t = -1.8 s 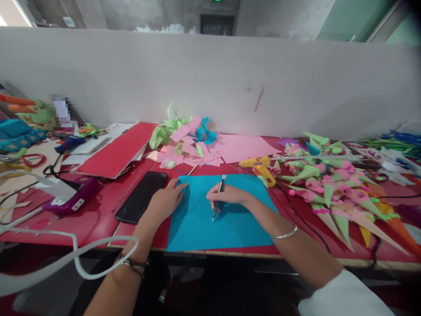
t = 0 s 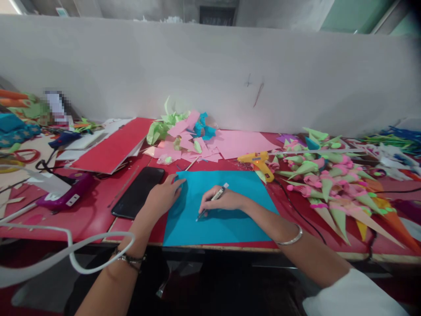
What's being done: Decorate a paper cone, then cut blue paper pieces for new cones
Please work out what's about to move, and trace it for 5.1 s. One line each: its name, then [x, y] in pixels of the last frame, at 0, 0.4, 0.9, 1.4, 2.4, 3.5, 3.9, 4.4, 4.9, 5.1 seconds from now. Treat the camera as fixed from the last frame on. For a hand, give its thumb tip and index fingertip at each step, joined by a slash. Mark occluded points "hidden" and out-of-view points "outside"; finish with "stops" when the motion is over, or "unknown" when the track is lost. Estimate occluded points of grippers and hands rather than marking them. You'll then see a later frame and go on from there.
black and white mechanical pencil: [212, 202] [211, 193] [218, 182] [217, 184] [210, 188] [219, 201] [220, 203] [221, 201] [222, 203] [217, 208]
right hand: [199, 206]/[200, 212] [200, 190]/[197, 197] [210, 178]/[209, 183] [207, 179]/[208, 183] [200, 188]/[201, 192] [205, 188]/[217, 213] [202, 196]/[220, 216] [204, 196]/[221, 215] [206, 203]/[224, 218] [210, 209]/[213, 223]

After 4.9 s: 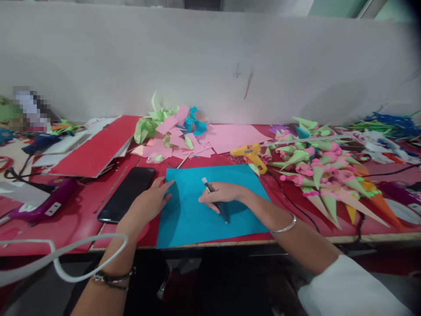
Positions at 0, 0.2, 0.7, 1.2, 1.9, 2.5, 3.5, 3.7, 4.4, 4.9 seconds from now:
blue paper sheet: [214, 205] [214, 205] [214, 205] [214, 205] [164, 215] [183, 198] [196, 202] [198, 203] [203, 203] [193, 198]
black and white mechanical pencil: [215, 200] [210, 206] [218, 192] [251, 198] [268, 212] [226, 185] [182, 177] [180, 188] [186, 178] [194, 195]
left hand: [169, 193]/[172, 182] [169, 193]/[173, 182] [169, 194]/[172, 182] [177, 184]/[164, 172] [112, 224]/[107, 235] [137, 213]/[135, 215] unknown
right hand: [198, 201]/[218, 215] [202, 207]/[206, 221] [206, 186]/[215, 203] [238, 200]/[233, 205] [258, 215]/[250, 202] [217, 181]/[213, 188] [175, 172]/[176, 182] [171, 183]/[174, 194] [177, 175]/[178, 184] [190, 203]/[184, 201]

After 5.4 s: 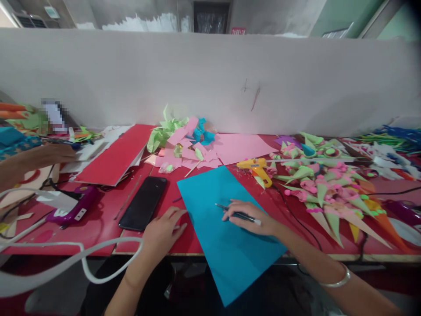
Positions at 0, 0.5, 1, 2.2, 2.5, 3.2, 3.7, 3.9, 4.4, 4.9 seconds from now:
black and white mechanical pencil: [238, 213] [234, 210] [236, 208] [215, 203] [217, 201] [226, 204] [251, 224] [250, 216] [251, 205] [256, 209]
left hand: [182, 221]/[186, 212] [180, 197]/[178, 195] [151, 169]/[146, 173] [207, 237]/[190, 201] [206, 238]/[190, 201] [206, 237]/[190, 201] [191, 217]/[184, 197] [184, 213]/[184, 196] [184, 225]/[183, 205] [179, 210]/[176, 196]
right hand: [230, 221]/[228, 222] [237, 236]/[233, 224] [241, 232]/[236, 223] [206, 196]/[204, 209] [207, 193]/[206, 207] [221, 203]/[214, 201] [239, 236]/[239, 225] [243, 230]/[242, 222] [241, 214]/[238, 205] [250, 218]/[245, 210]

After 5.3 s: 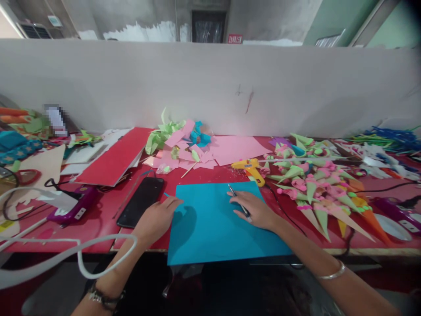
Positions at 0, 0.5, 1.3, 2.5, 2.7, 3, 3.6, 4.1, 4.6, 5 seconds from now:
blue paper sheet: [224, 221] [222, 216] [219, 215] [219, 215] [219, 215] [219, 215] [214, 233] [210, 227] stops
black and white mechanical pencil: [239, 201] [236, 197] [204, 214] [207, 201] [202, 206] [219, 191] [234, 197] [217, 182] [213, 188] [205, 203]
left hand: [169, 210]/[182, 202] [182, 243]/[180, 212] [182, 236]/[182, 205] [180, 236]/[181, 205] [179, 236]/[180, 206] [179, 237]/[180, 207] [183, 236]/[182, 220] [177, 212]/[182, 201] [170, 207]/[181, 200] [170, 207]/[180, 200]
right hand: [235, 212]/[230, 205] [230, 201]/[224, 194] [196, 213]/[198, 217] [200, 196]/[201, 201] [194, 205]/[194, 208] [210, 188]/[211, 192] [227, 195]/[224, 195] [210, 180]/[209, 182] [206, 184]/[207, 189] [198, 201]/[198, 204]

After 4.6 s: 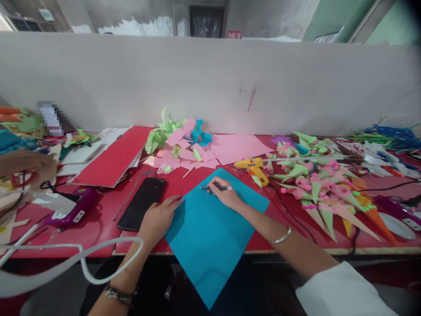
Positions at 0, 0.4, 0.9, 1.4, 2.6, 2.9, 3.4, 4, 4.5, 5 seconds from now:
blue paper sheet: [214, 228] [214, 228] [214, 228] [214, 228] [225, 237] [224, 227] [220, 223] [224, 211] [221, 214] [220, 213]
black and white mechanical pencil: [216, 188] [209, 204] [205, 214] [205, 214] [268, 229] [269, 236] [267, 237] [278, 234] [276, 224] [250, 200]
left hand: [172, 208]/[183, 200] [172, 208]/[182, 200] [172, 208]/[182, 200] [173, 208]/[182, 200] [170, 206]/[174, 195] [177, 211]/[182, 205] [180, 215]/[184, 209] [188, 206]/[188, 193] [185, 216]/[185, 200] [185, 234]/[183, 202]
right hand: [209, 184]/[210, 189] [202, 201]/[202, 205] [198, 213]/[198, 216] [199, 214]/[198, 217] [256, 237]/[255, 225] [260, 235]/[256, 227] [261, 236]/[256, 226] [267, 234]/[262, 226] [267, 223]/[260, 215] [241, 195]/[232, 196]

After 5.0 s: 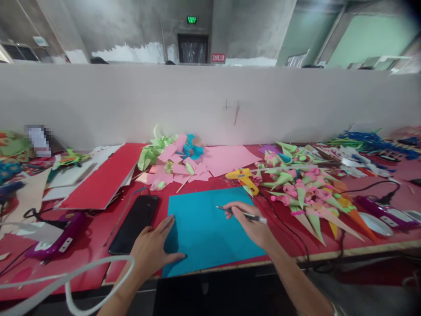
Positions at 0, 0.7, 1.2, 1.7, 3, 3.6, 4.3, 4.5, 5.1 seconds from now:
black and white mechanical pencil: [241, 213] [198, 225] [210, 204] [209, 199] [197, 217] [197, 224] [203, 224] [206, 207] [202, 210]
left hand: [182, 253]/[178, 220] [179, 248]/[176, 224] [171, 235]/[174, 226] stops
right hand: [233, 209]/[225, 210] [191, 236]/[190, 232] [199, 208]/[200, 208] [201, 202]/[201, 202] [189, 226]/[189, 224] [191, 233]/[188, 231] [191, 225]/[195, 235] [199, 205]/[197, 211] [192, 212]/[192, 210]

